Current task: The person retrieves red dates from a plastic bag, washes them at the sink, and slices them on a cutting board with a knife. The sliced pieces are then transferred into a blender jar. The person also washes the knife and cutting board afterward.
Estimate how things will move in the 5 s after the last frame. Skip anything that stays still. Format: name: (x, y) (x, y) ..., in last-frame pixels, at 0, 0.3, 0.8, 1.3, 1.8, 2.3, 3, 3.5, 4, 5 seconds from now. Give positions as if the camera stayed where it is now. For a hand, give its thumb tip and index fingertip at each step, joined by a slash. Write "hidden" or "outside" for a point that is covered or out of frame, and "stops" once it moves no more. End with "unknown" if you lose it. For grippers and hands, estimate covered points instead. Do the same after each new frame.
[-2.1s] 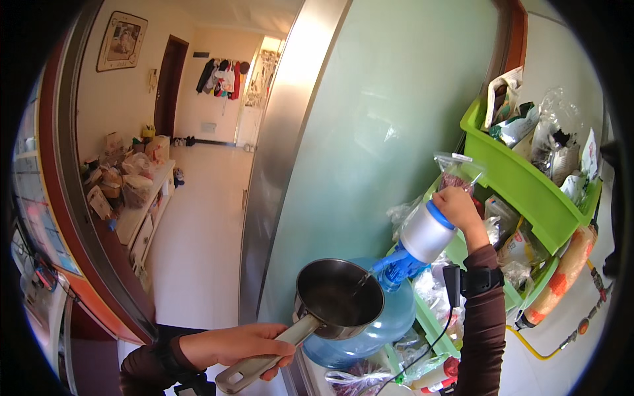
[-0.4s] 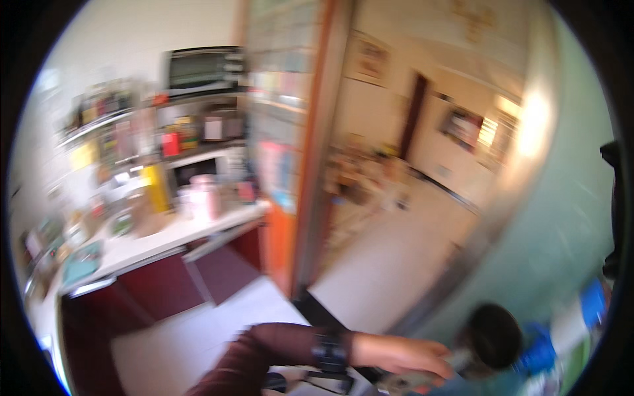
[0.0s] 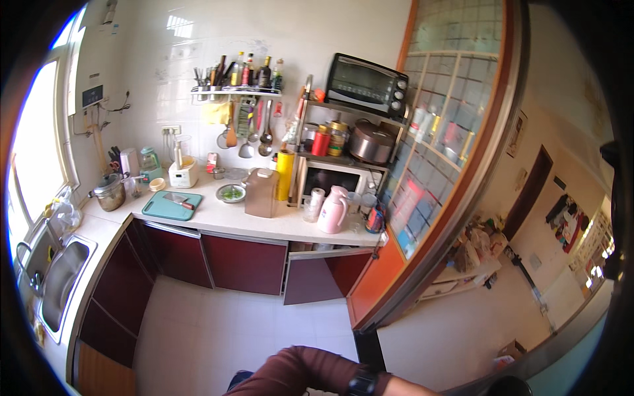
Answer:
small dark saucepan: (509, 387) (381, 309) (218, 191) (192, 137) (191, 122) (191, 125) (150, 139) (101, 209) (94, 219) hidden
left hand: outside (324, 355)/(322, 357) (221, 225)/(222, 234) (142, 240)/(142, 241) (135, 290)/(135, 296) (137, 285)/(140, 285) (135, 273)/(138, 275) (139, 293)/(145, 296) (124, 265)/(129, 270) (185, 260)/(187, 268)
right hand: outside (346, 375)/(333, 370) (204, 244)/(201, 244) (207, 155)/(204, 159) (202, 135)/(203, 136) (201, 142)/(203, 139) (166, 151)/(166, 154) (124, 208)/(124, 211) (112, 226)/(112, 229) (245, 353)/(245, 354)

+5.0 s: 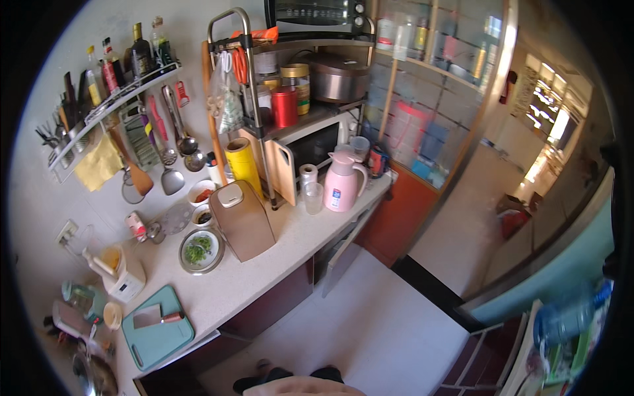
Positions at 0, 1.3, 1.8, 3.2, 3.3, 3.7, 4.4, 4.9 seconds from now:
left hand: (250, 378)/(256, 380) (508, 179)/(508, 181) (465, 138)/(464, 138) (420, 143)/(420, 144) stops
right hand: (382, 379)/(381, 379) (529, 229)/(530, 230) (490, 152)/(489, 152) (421, 135)/(419, 135) (421, 137)/(418, 136) (419, 146)/(417, 146) stops

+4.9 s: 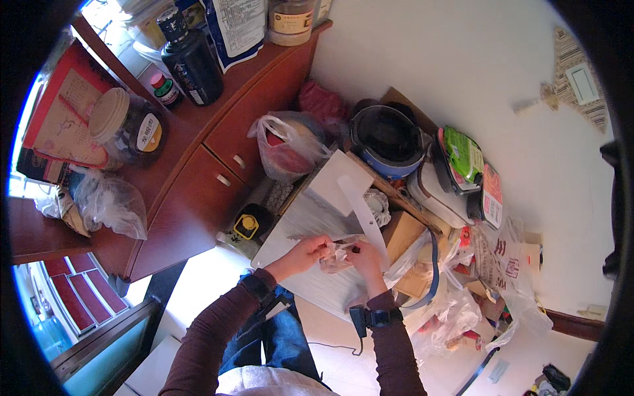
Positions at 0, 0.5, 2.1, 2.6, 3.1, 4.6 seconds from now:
handful of red dates: (355, 249) (369, 252) (31, 259) (24, 183) hidden hidden
left hand: (328, 250)/(330, 250) (331, 237)/(332, 234) unknown
right hand: (346, 252)/(346, 247) (357, 254)/(360, 249) (28, 247)/(31, 262) (23, 172)/(24, 183) unknown

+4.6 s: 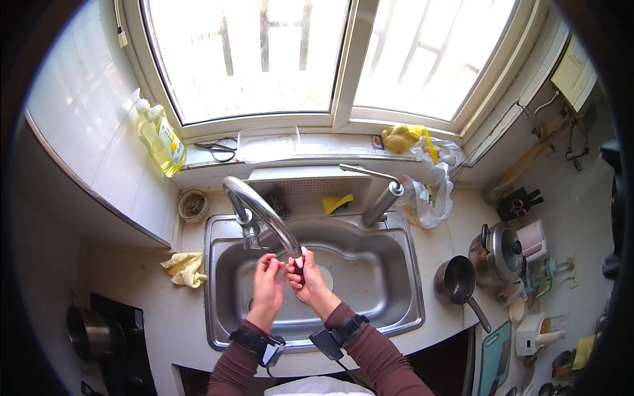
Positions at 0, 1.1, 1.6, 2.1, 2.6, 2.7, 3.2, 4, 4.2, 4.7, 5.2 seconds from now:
handful of red dates: (299, 265) (293, 272) (298, 265) (298, 270) (300, 264) (300, 264) (299, 265) (292, 272) (272, 265) (255, 236) (273, 253)
left hand: (273, 260)/(274, 257) (286, 254)/(298, 254) (292, 256)/(303, 251) (296, 256)/(304, 254) (296, 254)/(301, 250) (296, 253)/(301, 249) (295, 249)/(301, 252) (291, 253)/(298, 254) (276, 253)/(278, 253) (254, 223)/(258, 226) (275, 250)/(280, 249)
right hand: (303, 251)/(289, 260) (301, 285)/(301, 265) (320, 283)/(319, 275) (323, 299)/(320, 295) (325, 310)/(323, 306) (327, 312)/(325, 308) (328, 318)/(327, 316) (298, 264)/(299, 267) (333, 286)/(333, 282) (378, 321)/(376, 317) (435, 332)/(436, 327)

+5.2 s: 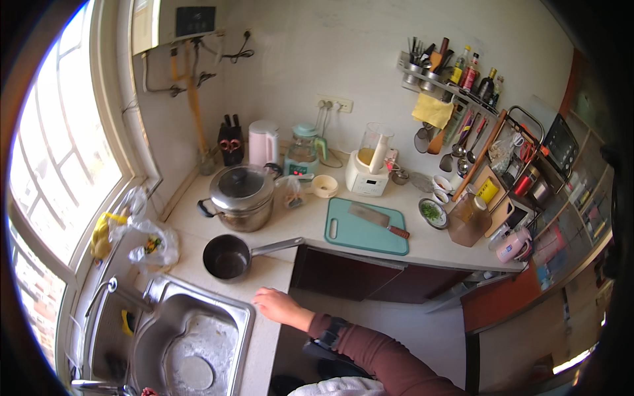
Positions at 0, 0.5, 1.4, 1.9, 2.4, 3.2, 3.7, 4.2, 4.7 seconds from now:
cleaver with wooden handle: (375, 219) (375, 219) (372, 223) (386, 224) (406, 210) (400, 220) (401, 211) (410, 213) (409, 217)
handful of red dates: (149, 392) (297, 252) hidden hidden (379, 232) (367, 226) stops
left hand: (146, 389)/(147, 385) (292, 240)/(295, 241) (330, 244)/(326, 249) (353, 250)/(348, 251) (378, 241)/(378, 233) (366, 233)/(364, 223) (382, 235)/(383, 232) (389, 236)/(390, 232) (387, 237)/(389, 234)
right hand: (261, 306)/(257, 303) (389, 260)/(387, 259) (392, 251)/(392, 244) (405, 249)/(404, 244) (416, 238)/(421, 241) (410, 243)/(411, 243) (413, 235)/(410, 232) (419, 239)/(418, 236) (421, 246)/(419, 242)

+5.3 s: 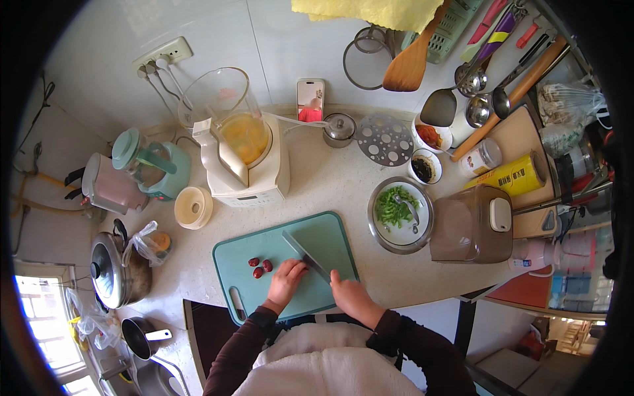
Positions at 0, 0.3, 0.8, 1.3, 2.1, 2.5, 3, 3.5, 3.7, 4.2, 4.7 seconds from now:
cleaver with wooden handle: (307, 255) (312, 268) (308, 275) (305, 272) (302, 259) (311, 253) (317, 263) (310, 262) (306, 263) (306, 260) (311, 253)
right hand: (334, 289)/(335, 278) (345, 296)/(341, 281) (344, 305)/(344, 297) (340, 297)/(340, 292) (341, 282)/(337, 273) (345, 279)/(339, 265) (354, 287)/(348, 275) (345, 288)/(339, 275) (334, 283)/(329, 268) (344, 287)/(342, 280) (339, 279)/(337, 268)

